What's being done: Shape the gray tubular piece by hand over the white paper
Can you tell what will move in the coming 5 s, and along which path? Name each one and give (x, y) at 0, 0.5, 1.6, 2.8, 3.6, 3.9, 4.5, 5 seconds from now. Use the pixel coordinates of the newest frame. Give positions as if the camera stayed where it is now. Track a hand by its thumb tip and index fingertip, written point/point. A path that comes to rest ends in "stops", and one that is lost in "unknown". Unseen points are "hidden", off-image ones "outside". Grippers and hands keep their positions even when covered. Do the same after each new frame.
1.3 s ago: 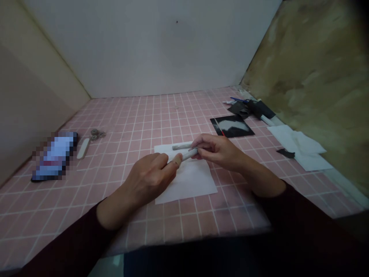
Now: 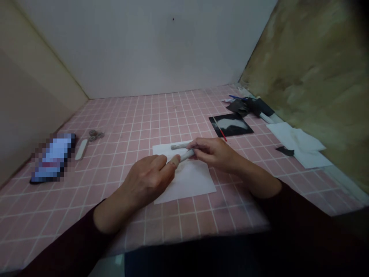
gray paper tube: (180, 158) (174, 152) (176, 152) (178, 152) (180, 154) (180, 154) (180, 155) (179, 157)
left hand: (174, 164)/(177, 160) (167, 157)/(172, 152) (169, 159)/(172, 153) (170, 160)/(172, 153) (172, 161)/(175, 156) (173, 162)/(173, 159) (172, 166)/(184, 156) (174, 167)/(185, 157)
right hand: (194, 153)/(187, 152) (194, 149)/(188, 144) (191, 150)/(182, 141) (190, 148)/(184, 144) (191, 146)/(186, 145) (191, 149)/(188, 147) (192, 150)/(187, 148) (190, 150)/(185, 150)

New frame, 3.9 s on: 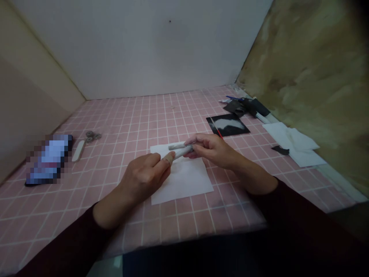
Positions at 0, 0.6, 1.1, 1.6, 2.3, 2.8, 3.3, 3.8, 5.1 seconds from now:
left hand: (170, 162)/(171, 159) (170, 166)/(182, 156) (172, 166)/(182, 157) (173, 168)/(182, 158) (173, 167)/(182, 158) (174, 167)/(183, 158) (174, 168)/(183, 158) (168, 160)/(177, 150) (171, 163)/(166, 170)
right hand: (189, 149)/(186, 147) (189, 150)/(184, 148) (188, 150)/(182, 150) (189, 151)/(184, 152) (189, 150)/(185, 151) (188, 151)/(184, 152) (189, 154)/(187, 152) (190, 146)/(186, 144) (183, 162)/(183, 158)

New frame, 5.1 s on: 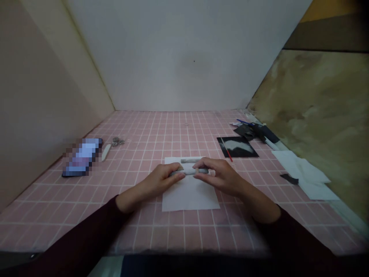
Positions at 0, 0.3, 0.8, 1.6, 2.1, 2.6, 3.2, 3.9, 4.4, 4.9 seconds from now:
gray paper tube: (190, 172) (189, 176) (190, 171) (191, 169) (191, 177) (191, 172) (189, 161) (188, 159) (189, 160) (183, 168)
left hand: (185, 175)/(178, 181) (185, 179)/(181, 182) (183, 175)/(178, 180) (183, 175)/(177, 180) (184, 179)/(179, 182) (184, 175)/(177, 182) (180, 164)/(178, 174) (178, 165)/(187, 158) (176, 170)/(186, 159) (183, 171)/(181, 175)
right hand: (195, 176)/(195, 172) (190, 178)/(190, 176) (192, 175)/(192, 170) (195, 174)/(196, 171) (194, 176)/(195, 174) (203, 164)/(202, 166) (204, 160)/(197, 152) (202, 157)/(197, 152) (200, 158)/(195, 153) (191, 169)/(186, 162)

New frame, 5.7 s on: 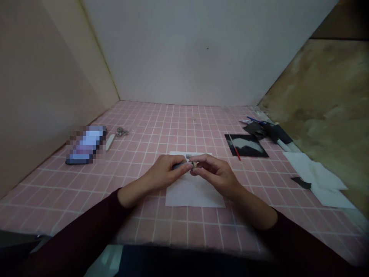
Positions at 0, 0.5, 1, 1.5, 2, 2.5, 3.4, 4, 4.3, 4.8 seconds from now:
left hand: (191, 165)/(182, 175) (191, 166)/(183, 175) (188, 164)/(182, 173) (190, 165)/(186, 174) (190, 167)/(190, 172) (189, 165)/(183, 175) (187, 167)/(192, 166) (187, 167)/(192, 167) (186, 168)/(191, 169) (191, 168)/(185, 174)

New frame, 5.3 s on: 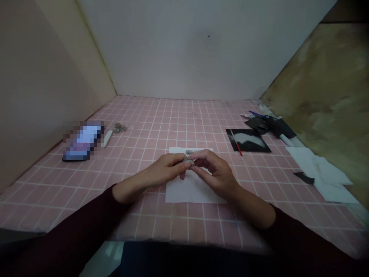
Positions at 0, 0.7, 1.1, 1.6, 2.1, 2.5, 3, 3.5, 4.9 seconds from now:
gray paper tube: (189, 163) (190, 163) (187, 166) (184, 169) (175, 173) (179, 171) (186, 166) (188, 165) (197, 152)
left hand: (193, 164)/(185, 175) (190, 162)/(182, 176) (191, 166)/(180, 178) (191, 164)/(182, 177) (190, 165)/(184, 172) (191, 167)/(187, 172) (193, 168)/(187, 174) (192, 172)/(187, 169) (195, 168)/(194, 168)
right hand: (193, 168)/(190, 160) (193, 169)/(189, 162) (192, 171)/(186, 168) (191, 172)/(186, 168) (192, 171)/(186, 166) (192, 170)/(187, 164) (192, 170)/(187, 165) (193, 170)/(188, 163) (198, 148)/(197, 151)

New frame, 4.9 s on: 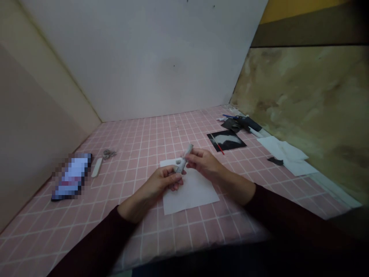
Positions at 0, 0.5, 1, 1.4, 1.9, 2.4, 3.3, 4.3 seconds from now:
gray paper tube: (183, 161) (181, 163) (179, 160) (180, 163) (186, 165) (182, 166) (174, 170) (173, 170)
left hand: (184, 176)/(184, 176) (183, 177)/(180, 177) (181, 174)/(183, 176) (182, 174)/(184, 178) (187, 180)/(185, 181) (178, 177)/(185, 177) (176, 168)/(171, 181) (174, 168)/(173, 179)
right hand: (183, 157)/(183, 160) (182, 153)/(185, 154) (178, 160)/(181, 161) (181, 158)/(181, 160) (189, 148)/(191, 151) (194, 150)/(190, 146) (176, 176)/(170, 169) (176, 174)/(170, 167)

